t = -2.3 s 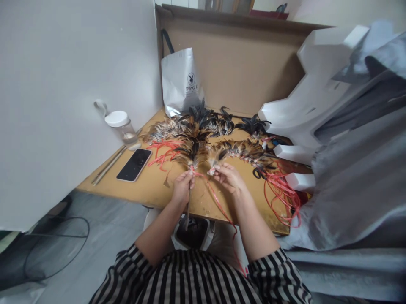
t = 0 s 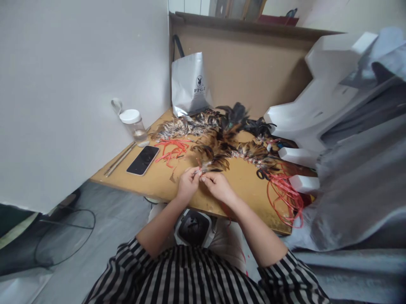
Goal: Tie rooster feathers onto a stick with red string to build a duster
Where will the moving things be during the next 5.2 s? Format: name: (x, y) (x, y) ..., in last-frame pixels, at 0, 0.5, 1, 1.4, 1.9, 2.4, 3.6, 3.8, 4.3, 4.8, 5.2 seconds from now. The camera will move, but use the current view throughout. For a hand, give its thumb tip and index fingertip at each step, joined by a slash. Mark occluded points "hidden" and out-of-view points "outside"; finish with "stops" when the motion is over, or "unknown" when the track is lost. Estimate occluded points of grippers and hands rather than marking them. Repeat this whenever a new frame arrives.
feather duster on a stick: (219, 148) (243, 161) (220, 179) (225, 178) (219, 129) (220, 141) (218, 147) (217, 148) (227, 150) (221, 141) (225, 141)
long red string: (242, 252) (234, 203) (226, 188) (220, 195) (212, 205) (241, 211) (228, 217) (227, 217) hidden hidden hidden
left hand: (202, 173)/(202, 170) (199, 180)/(202, 178) (181, 180)/(188, 179) (160, 187)/(163, 183) (187, 170)/(186, 171) (196, 184)/(196, 185) (197, 186)/(197, 182) (197, 186)/(196, 183) (205, 188)/(207, 184) (208, 185)/(211, 180) (213, 185)/(213, 179)
right hand: (202, 178)/(201, 183) (203, 170)/(204, 176) (210, 163)/(214, 163) unknown

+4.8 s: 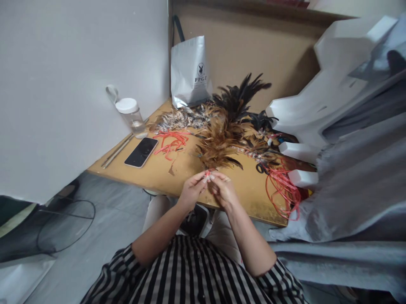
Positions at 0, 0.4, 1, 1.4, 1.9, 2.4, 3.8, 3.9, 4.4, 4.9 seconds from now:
feather duster on a stick: (222, 133) (226, 133) (216, 134) (221, 125) (208, 123) (208, 122) (207, 123) (207, 123) (210, 124) (217, 123)
long red string: hidden hidden hidden (255, 218) (247, 154) stops
small brown feather tuft with dark tips: hidden hidden hidden hidden hidden (261, 143) (269, 137) (269, 136) (227, 142) (224, 146)
left hand: (207, 178)/(211, 173) (212, 178)/(213, 173) (209, 174)/(210, 173) (211, 162)/(210, 163) (204, 151)/(204, 149) (203, 152)/(203, 149) (203, 152)/(202, 150) (203, 151)/(203, 150) (205, 150)/(205, 150) (211, 151)/(211, 152)
right hand: (211, 176)/(209, 176) (213, 177)/(212, 177) (211, 172)/(211, 175) (222, 164)/(221, 169) (250, 151)/(248, 152) (248, 147)/(255, 150) (260, 143)/(264, 145) (255, 143)/(260, 143) (221, 148)/(219, 149) (215, 149)/(211, 152)

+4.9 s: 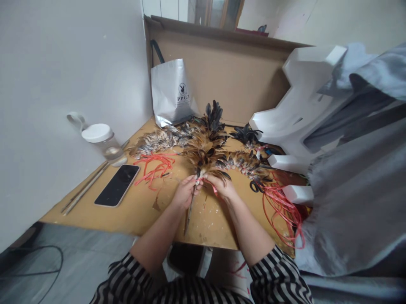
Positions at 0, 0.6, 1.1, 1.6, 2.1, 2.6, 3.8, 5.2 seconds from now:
feather duster on a stick: (204, 146) (209, 145) (204, 141) (213, 150) (247, 202) (213, 185) (201, 170) (234, 152)
long red string: (240, 268) (240, 268) (240, 268) (243, 269) (252, 238) hidden (257, 272) outside
left hand: (200, 179)/(200, 178) (204, 181)/(203, 180) (200, 178)/(200, 179) (198, 188)/(201, 180) (188, 223)/(199, 212) (144, 237)/(147, 229) (188, 228)/(183, 221) (202, 212)/(204, 203)
right hand: (204, 175)/(201, 179) (207, 175)/(203, 177) (202, 179)/(200, 177) (201, 203)/(201, 210) (199, 187)/(203, 184) unknown

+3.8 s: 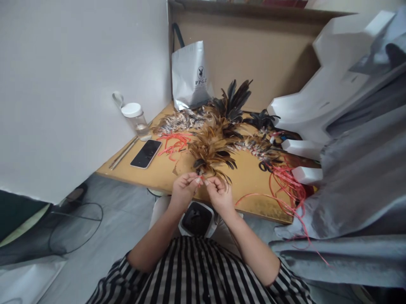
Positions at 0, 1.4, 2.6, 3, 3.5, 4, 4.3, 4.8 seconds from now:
feather duster on a stick: (215, 138) (245, 125) (213, 118) (209, 119) (208, 119) (207, 119) (208, 121) (212, 117)
long red string: (251, 195) (225, 198) (268, 175) (246, 162) (246, 162) (246, 162) (246, 162) hidden
small brown feather tuft: hidden hidden hidden (260, 142) (261, 142) (261, 142) (241, 135) (213, 134)
left hand: (202, 179)/(198, 177) (213, 172)/(215, 166) (205, 153)/(204, 149) (204, 152)/(202, 149) (203, 152)/(202, 149) (203, 152)/(201, 149) (203, 152)/(202, 149) (205, 150)/(206, 149)
right hand: (207, 181)/(204, 187) (215, 164)/(215, 165) (247, 161)/(246, 165) (256, 149)/(257, 152) (255, 149)/(255, 154) (259, 150)/(258, 154) (239, 144)/(240, 147) (211, 145)/(215, 147)

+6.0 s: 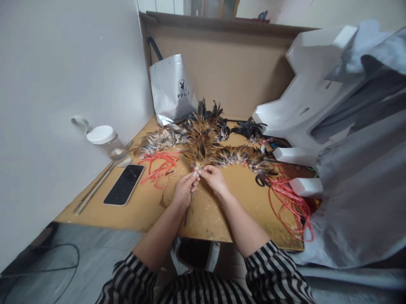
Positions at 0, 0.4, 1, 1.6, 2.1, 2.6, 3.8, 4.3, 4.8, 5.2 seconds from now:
feather duster on a stick: (202, 138) (203, 139) (211, 141) (245, 208) (227, 185) (219, 142) (202, 156) (206, 143) (205, 141) (202, 145)
long red string: hidden hidden (211, 199) (274, 290) (255, 299) outside outside outside outside outside
left hand: (198, 174)/(199, 175) (199, 175)/(200, 176) (196, 183)/(196, 181) (187, 227)/(202, 209) (134, 244)/(139, 231) (183, 217)/(182, 212) (186, 217)/(184, 209) (184, 214)/(185, 204) (195, 211)/(190, 205) (197, 207)/(198, 205)
right hand: (197, 170)/(203, 174) (199, 170)/(202, 173) (202, 186)/(200, 191) (194, 186)/(199, 182) (260, 173)/(261, 184) (220, 226)/(214, 209) (197, 223)/(196, 229) (195, 215)/(191, 210) (198, 212)/(193, 205) (200, 211)/(193, 205)

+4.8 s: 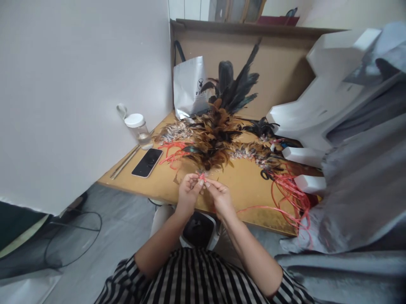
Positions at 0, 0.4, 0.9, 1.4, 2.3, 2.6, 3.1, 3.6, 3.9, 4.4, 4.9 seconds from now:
feather duster on a stick: (216, 127) (214, 131) (203, 125) (202, 128) (207, 125) (210, 126) (221, 128) (219, 127) stops
long red string: (254, 208) (266, 202) (251, 183) (260, 173) stops
small brown feather tuft: hidden hidden (228, 150) (228, 149) (229, 142) (225, 147) (216, 148) (214, 147) stops
left hand: (203, 181)/(199, 178) (205, 179)/(206, 179) (202, 163)/(200, 160) (203, 161)/(203, 159) (205, 161)/(204, 159) (206, 161)/(207, 159) stops
right hand: (206, 183)/(202, 178) (207, 182)/(202, 178) (247, 189)/(246, 195) (231, 158)/(229, 158) (227, 151)/(232, 154) (217, 156)/(218, 161) (210, 157)/(209, 160) stops

